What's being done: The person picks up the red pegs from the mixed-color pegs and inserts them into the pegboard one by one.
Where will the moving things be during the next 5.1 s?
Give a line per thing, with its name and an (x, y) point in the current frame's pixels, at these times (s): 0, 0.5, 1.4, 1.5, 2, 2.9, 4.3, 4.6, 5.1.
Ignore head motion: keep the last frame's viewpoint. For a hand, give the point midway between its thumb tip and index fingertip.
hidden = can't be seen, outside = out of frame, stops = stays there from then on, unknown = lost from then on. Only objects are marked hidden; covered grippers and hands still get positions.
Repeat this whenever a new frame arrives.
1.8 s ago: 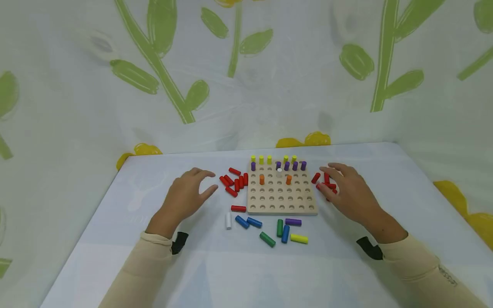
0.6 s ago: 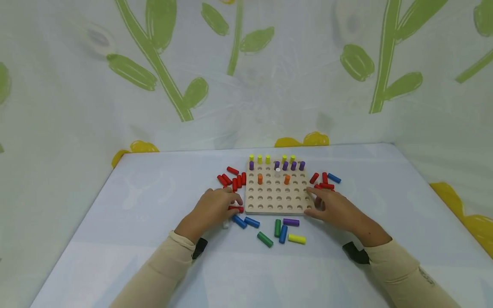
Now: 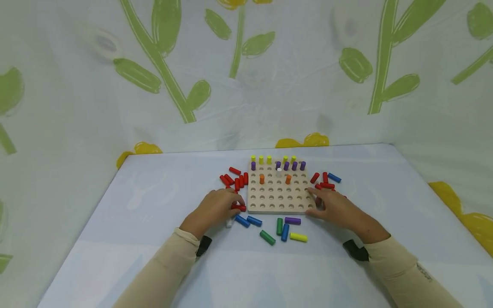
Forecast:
red peg: (240, 208) (240, 208) (238, 204) (239, 201) (242, 192) (250, 185) (252, 193) stops
left hand: (242, 212) (241, 213) (241, 208) (241, 206) (245, 195) (253, 188) (253, 196) stops

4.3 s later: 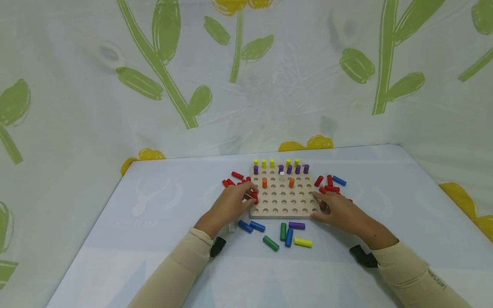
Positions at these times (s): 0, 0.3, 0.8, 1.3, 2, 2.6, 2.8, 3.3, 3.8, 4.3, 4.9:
left hand: (256, 200) (256, 201) (256, 201) (257, 202) (249, 192) (233, 186) (232, 189) (234, 194) (234, 199) stops

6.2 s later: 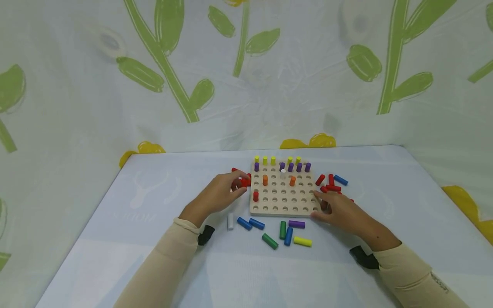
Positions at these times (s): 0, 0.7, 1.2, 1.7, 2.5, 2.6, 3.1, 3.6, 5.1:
red peg: (244, 182) (247, 187) (251, 196) (253, 200) (254, 202) stops
left hand: (247, 187) (251, 194) (252, 199) (255, 203) (256, 206) (256, 206) (256, 208) (256, 209) (227, 178)

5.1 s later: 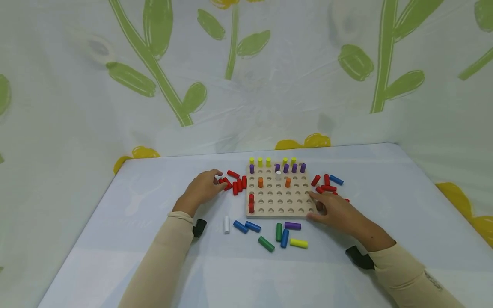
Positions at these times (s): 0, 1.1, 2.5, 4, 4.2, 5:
red peg: (222, 182) (221, 182) (224, 178) (246, 178) (248, 178) (256, 186)
left hand: (223, 181) (222, 185) (225, 181) (248, 181) (250, 182) (259, 191)

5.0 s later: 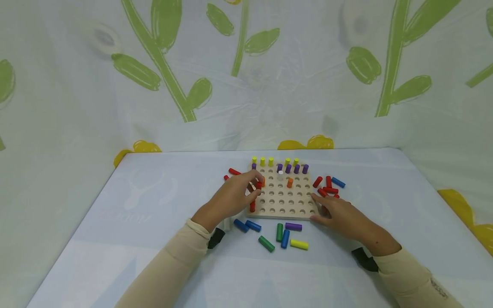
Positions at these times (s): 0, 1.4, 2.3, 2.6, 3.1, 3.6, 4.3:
red peg: (259, 186) (262, 197) stops
left hand: (261, 190) (263, 198) (263, 198) (264, 199) (264, 200) (259, 191) (238, 178)

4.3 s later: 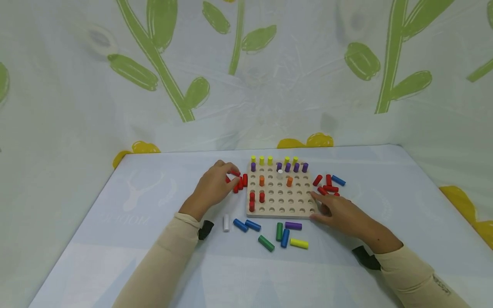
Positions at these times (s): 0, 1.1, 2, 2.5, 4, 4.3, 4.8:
left hand: (237, 178) (227, 180) (229, 182) (227, 183) (230, 185) (231, 182) (237, 176)

